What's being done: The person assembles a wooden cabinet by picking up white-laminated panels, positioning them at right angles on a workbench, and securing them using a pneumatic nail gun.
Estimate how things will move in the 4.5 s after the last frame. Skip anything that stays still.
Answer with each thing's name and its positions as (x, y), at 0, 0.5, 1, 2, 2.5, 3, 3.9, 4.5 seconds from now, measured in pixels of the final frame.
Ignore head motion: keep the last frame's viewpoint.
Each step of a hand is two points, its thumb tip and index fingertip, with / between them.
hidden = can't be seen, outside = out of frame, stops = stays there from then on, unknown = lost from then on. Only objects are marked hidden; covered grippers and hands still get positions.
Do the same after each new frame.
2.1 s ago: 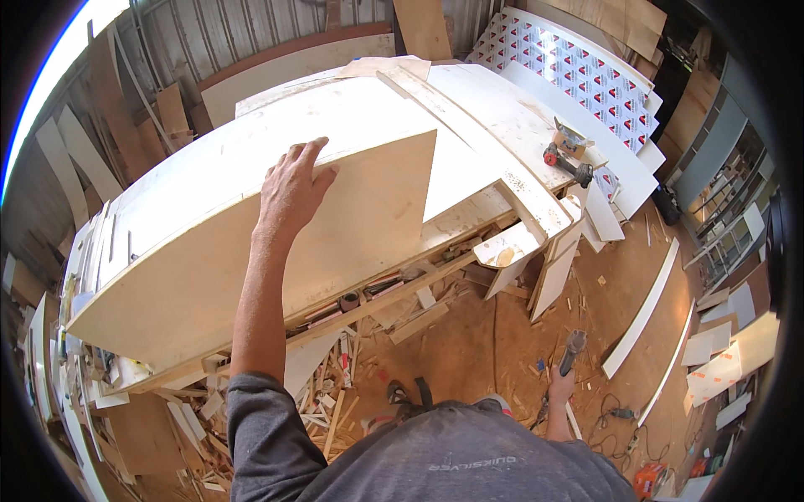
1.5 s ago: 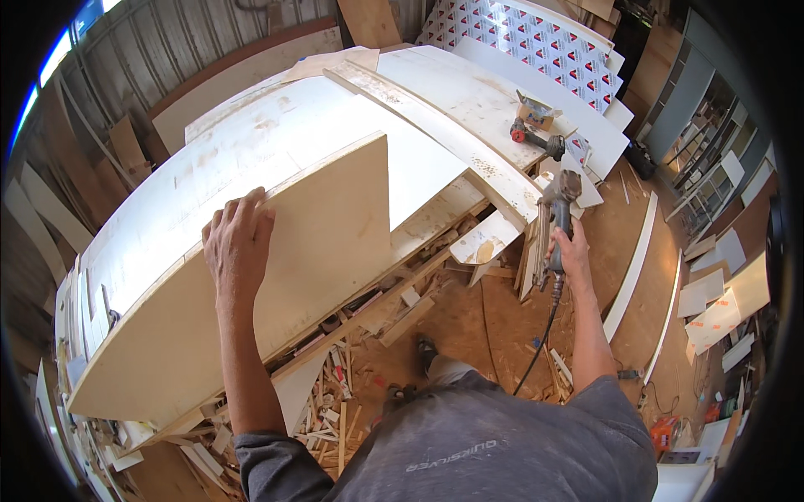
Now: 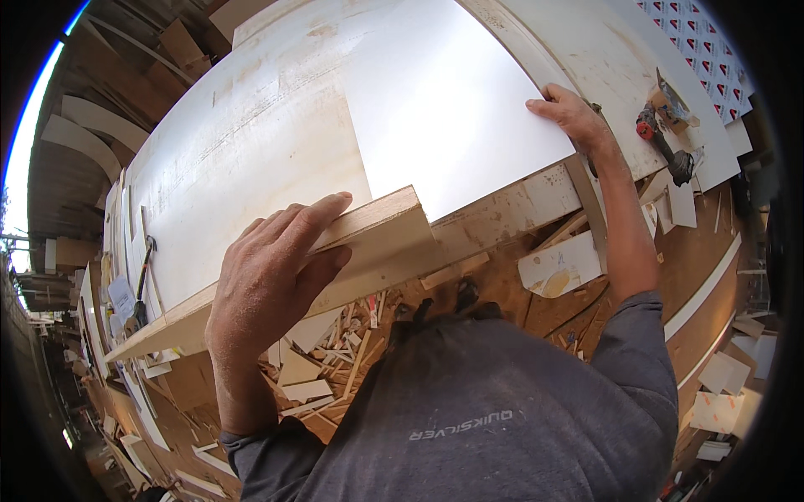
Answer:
long plywood panel: (301, 274) (298, 309) (224, 329) (328, 277) (331, 273) (327, 275) (323, 283) (374, 246)
short white-laminated panel: (446, 110) (350, 89) (326, 56) (341, 144) (336, 148) (337, 148) (334, 143) (345, 139)
left hand: (336, 257)/(340, 201) (349, 240)/(363, 177) (368, 243)/(394, 181) (351, 239)/(360, 176) (360, 243)/(357, 177) (360, 242)/(359, 177) (349, 239)/(338, 184) (337, 248)/(334, 192)
right hand: (530, 102)/(535, 103) (376, 109)/(350, 60) (361, 103)/(339, 71) (426, 256)/(431, 229) (430, 257)/(432, 231) (430, 256)/(435, 234) (425, 250)/(441, 223) (592, 155)/(603, 139)

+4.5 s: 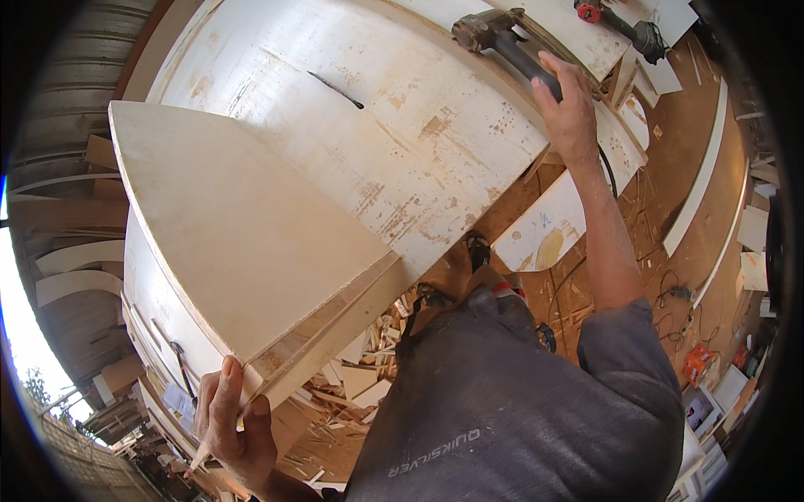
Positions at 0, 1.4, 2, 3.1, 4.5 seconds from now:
long plywood panel: (291, 374) (299, 416) (306, 367) (315, 362) (304, 371)
short white-laminated panel: (245, 226) (280, 304) (290, 243) (294, 241) (288, 246)
pneumatic nail gun: (509, 48) (447, 353) (426, 321) stops
left hand: (263, 390)/(228, 355) (235, 358)/(212, 316) (213, 378)/(159, 333) (233, 396)/(169, 347) (228, 384)/(165, 327)
right hand: (537, 82)/(543, 55) (457, 325)/(442, 317) (425, 320)/(418, 340) (422, 322)/(408, 312) (420, 321)/(409, 308)

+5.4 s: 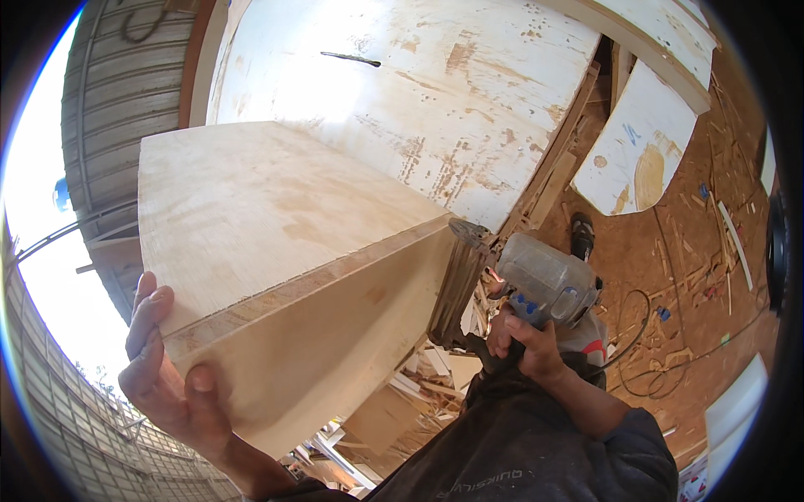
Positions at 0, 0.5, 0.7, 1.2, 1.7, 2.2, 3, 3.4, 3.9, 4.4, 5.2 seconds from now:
long plywood panel: (320, 364) (318, 374) (317, 373) (315, 387) (307, 397) (280, 396) (272, 399) (288, 424) (256, 438) (232, 448) (246, 447)
short white-laminated panel: (270, 207) (274, 221) (273, 229) (267, 235) (257, 243) (232, 223) (224, 231) (217, 256) (102, 292) (85, 299) (88, 305)
pneumatic nail gun: (515, 289) (498, 306) (497, 302) (486, 302) (488, 297) (478, 326) (479, 327) (465, 313) (458, 326) (468, 312) (475, 314)
left hand: (210, 362)/(154, 321) (199, 348)/(152, 309) (203, 344)/(155, 306) (205, 350)/(154, 313) (201, 345)/(155, 319) (237, 342)/(211, 302) (224, 321)/(213, 308) (216, 309)/(207, 302) (162, 309)/(176, 267) (99, 341)/(158, 245) (101, 340)/(119, 218)
right hand: (509, 318)/(498, 299) (481, 335)/(487, 351) (478, 334)/(476, 321) (468, 329)/(469, 337) (470, 327)/(468, 307) (457, 367)/(455, 328) (461, 362)/(454, 324) (446, 354)/(450, 309) (444, 366)/(440, 338) (451, 352)/(441, 311) (447, 353)/(442, 310)

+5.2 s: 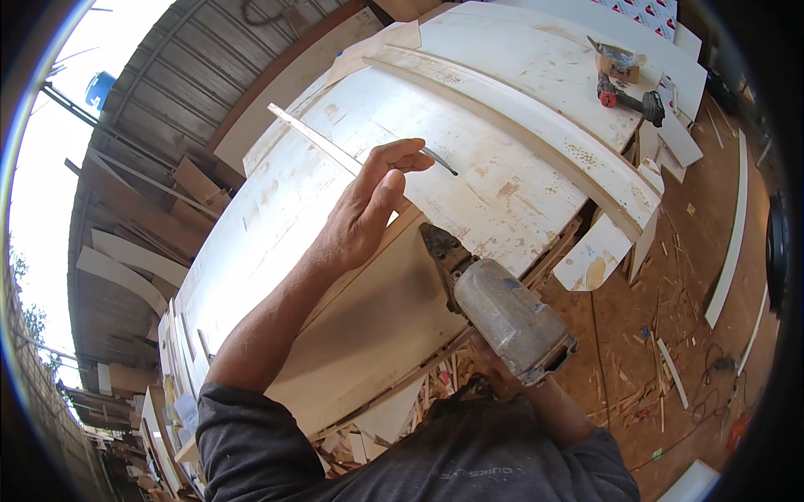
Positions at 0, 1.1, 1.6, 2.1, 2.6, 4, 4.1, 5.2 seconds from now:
long plywood panel: (352, 336) (357, 334) (357, 336) (359, 333) (369, 334) (319, 386) (317, 387) (323, 382)
short white-laminated panel: (327, 148) (339, 155) (340, 157) (343, 153) (410, 205) (318, 186) (318, 186) (374, 169)
pneumatic nail gun: (500, 311) (490, 321) (487, 322) (479, 316) (501, 339) (583, 131) (580, 132) hidden
left hand: (399, 170)/(416, 144) (445, 210)/(421, 214) (445, 212)/(420, 215) (442, 209)/(422, 215) (438, 208)/(417, 215) (267, 360)/(262, 374) (266, 360)/(262, 375) (276, 395)/(251, 401)
right hand: (475, 338)/(479, 309) (472, 348)/(474, 330) (467, 346)/(468, 329) (464, 341)/(469, 322) (497, 350)/(493, 355) (578, 144)/(569, 116) (578, 145)/(568, 119) (434, 134)/(407, 110)

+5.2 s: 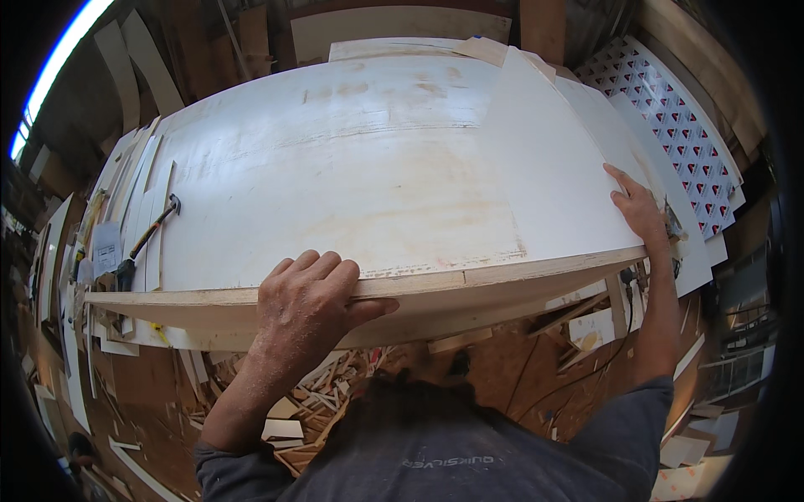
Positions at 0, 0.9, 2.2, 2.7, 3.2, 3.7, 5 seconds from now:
long plywood panel: (358, 307) (284, 305) (391, 309) (416, 293) (417, 296) (439, 256) (384, 145)
short white-laminated panel: (553, 169) (543, 152) (552, 167) (552, 167) (544, 154) (554, 109) hidden
left hand: (384, 305)/(337, 297) (90, 299)/(89, 298) (195, 352)/(190, 350) (309, 342)/(306, 337) (566, 274)/(542, 250) (603, 215)/(551, 189) unknown
right hand: (616, 193)/(608, 164) (627, 185)/(614, 158) (651, 299)/(657, 286) (499, 381)/(497, 372) (510, 330)/(501, 324) (497, 313)/(489, 302) (685, 129)/(656, 94)

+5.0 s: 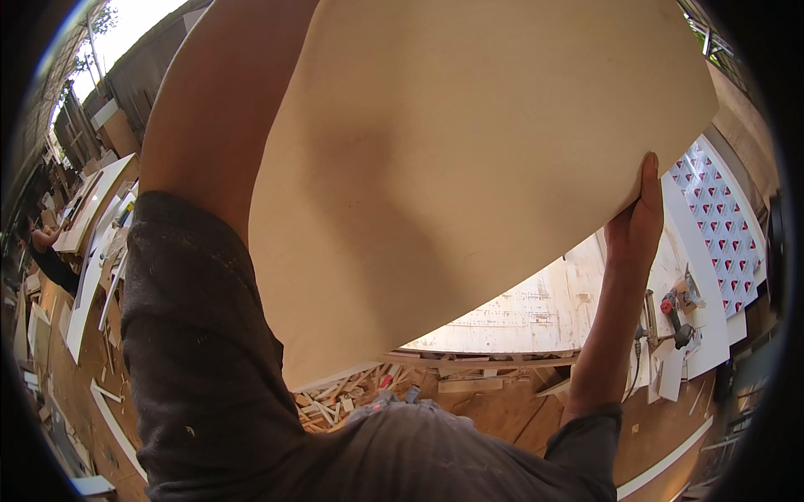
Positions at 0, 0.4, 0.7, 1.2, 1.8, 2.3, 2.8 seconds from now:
long plywood panel: (440, 169) (418, 183) (401, 210) (408, 197) (298, 243) (306, 282) (370, 282)
right hand: (656, 157)/(637, 136) (606, 121)/(588, 110) (567, 74)/(548, 66) outside (199, 179)/(214, 162) (220, 249)/(226, 234) (388, 233)/(405, 201)

